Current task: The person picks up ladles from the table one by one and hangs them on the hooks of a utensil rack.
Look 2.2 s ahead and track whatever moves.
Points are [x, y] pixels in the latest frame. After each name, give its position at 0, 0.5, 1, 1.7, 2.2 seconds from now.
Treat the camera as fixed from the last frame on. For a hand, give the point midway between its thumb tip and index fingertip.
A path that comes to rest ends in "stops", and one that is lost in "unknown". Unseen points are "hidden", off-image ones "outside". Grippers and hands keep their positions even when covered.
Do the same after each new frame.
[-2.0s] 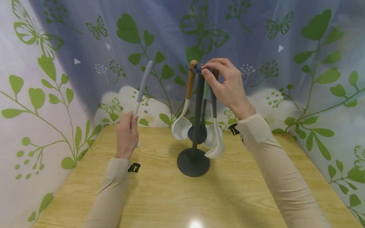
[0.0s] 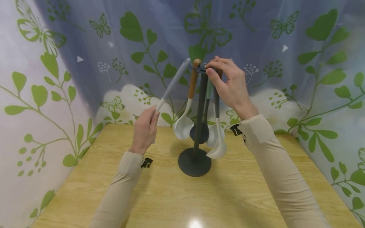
white ladle with light blue-gray handle: [163, 101] [163, 101] [164, 102] [167, 105] [173, 105]
left hand: [160, 112] [161, 113] [162, 114] [165, 116] [171, 115]

